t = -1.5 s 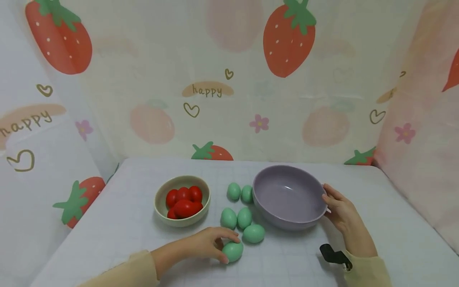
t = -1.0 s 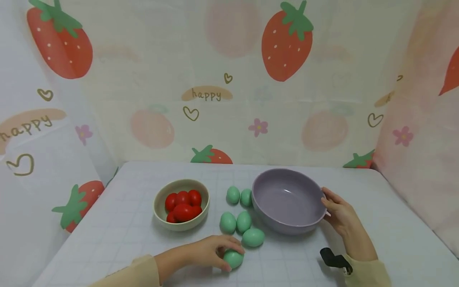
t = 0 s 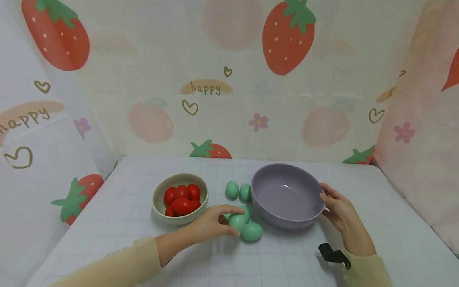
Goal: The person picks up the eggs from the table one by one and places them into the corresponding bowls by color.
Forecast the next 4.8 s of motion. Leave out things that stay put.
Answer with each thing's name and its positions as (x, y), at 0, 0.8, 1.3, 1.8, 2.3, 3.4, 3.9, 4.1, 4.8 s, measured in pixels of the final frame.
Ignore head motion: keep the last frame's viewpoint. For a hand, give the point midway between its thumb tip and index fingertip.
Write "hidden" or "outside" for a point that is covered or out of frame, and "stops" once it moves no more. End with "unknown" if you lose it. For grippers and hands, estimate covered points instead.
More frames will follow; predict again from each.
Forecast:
mint green egg: (237, 222) (253, 199) (263, 189) (272, 183) (284, 189) (286, 203) stops
left hand: (239, 218) (254, 193) (262, 185) (271, 180) (283, 185) (285, 200) (284, 194) (283, 191) (260, 194)

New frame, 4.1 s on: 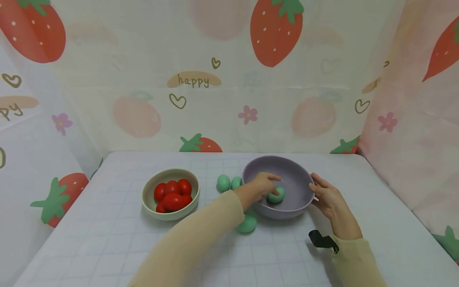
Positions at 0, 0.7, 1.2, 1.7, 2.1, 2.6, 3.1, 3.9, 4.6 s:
mint green egg: hidden hidden (219, 209) (219, 209) (219, 212) (220, 209) (219, 208) (227, 200) (240, 184)
left hand: (274, 184) (252, 187) (230, 201) (223, 206) (223, 207) (224, 207) (223, 205) (231, 195) (242, 182)

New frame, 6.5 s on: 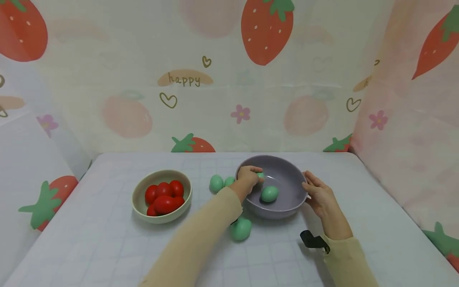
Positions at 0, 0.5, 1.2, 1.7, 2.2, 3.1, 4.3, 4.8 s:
mint green egg: (241, 229) (236, 232) (236, 232) (236, 232) (236, 232) (236, 232) (232, 227) (228, 222)
left hand: (259, 174) (257, 178) (256, 172) (249, 175) (240, 203) (231, 217) (236, 225) (233, 217)

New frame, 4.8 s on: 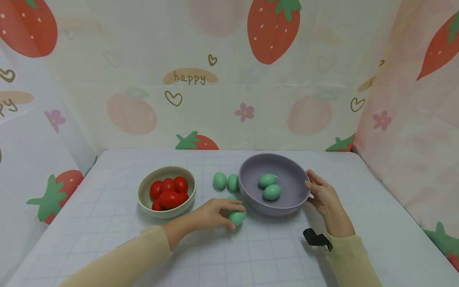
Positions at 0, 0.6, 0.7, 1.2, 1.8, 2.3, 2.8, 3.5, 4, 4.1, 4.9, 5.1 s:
mint green egg: (237, 216) (237, 200) (238, 197) (247, 185) (262, 179) (279, 190) (283, 202) (281, 202) (273, 199) stops
left hand: (237, 214) (236, 196) (238, 193) (246, 181) (260, 175) (276, 187) (278, 199) (278, 197) (272, 191) (270, 188) (246, 177) (241, 178)

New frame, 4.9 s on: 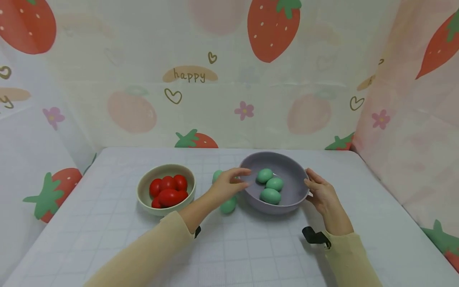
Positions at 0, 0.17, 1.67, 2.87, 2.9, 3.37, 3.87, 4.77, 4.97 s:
mint green egg: (228, 205) (228, 205) (228, 205) (228, 204) (228, 204) (229, 199) (233, 190) (254, 177) (259, 177)
left hand: (245, 176) (241, 176) (229, 201) (229, 200) (229, 199) (230, 195) (234, 187) (254, 173) (258, 172)

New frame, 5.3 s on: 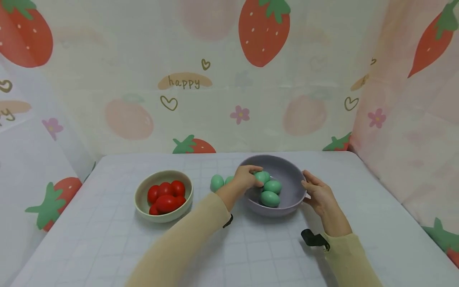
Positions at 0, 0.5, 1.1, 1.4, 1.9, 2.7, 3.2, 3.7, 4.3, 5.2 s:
mint green egg: (261, 178) (263, 182) (267, 187) stops
left hand: (258, 174) (261, 176) (265, 182) (265, 181) (261, 176) (236, 172) (223, 176) (217, 178) stops

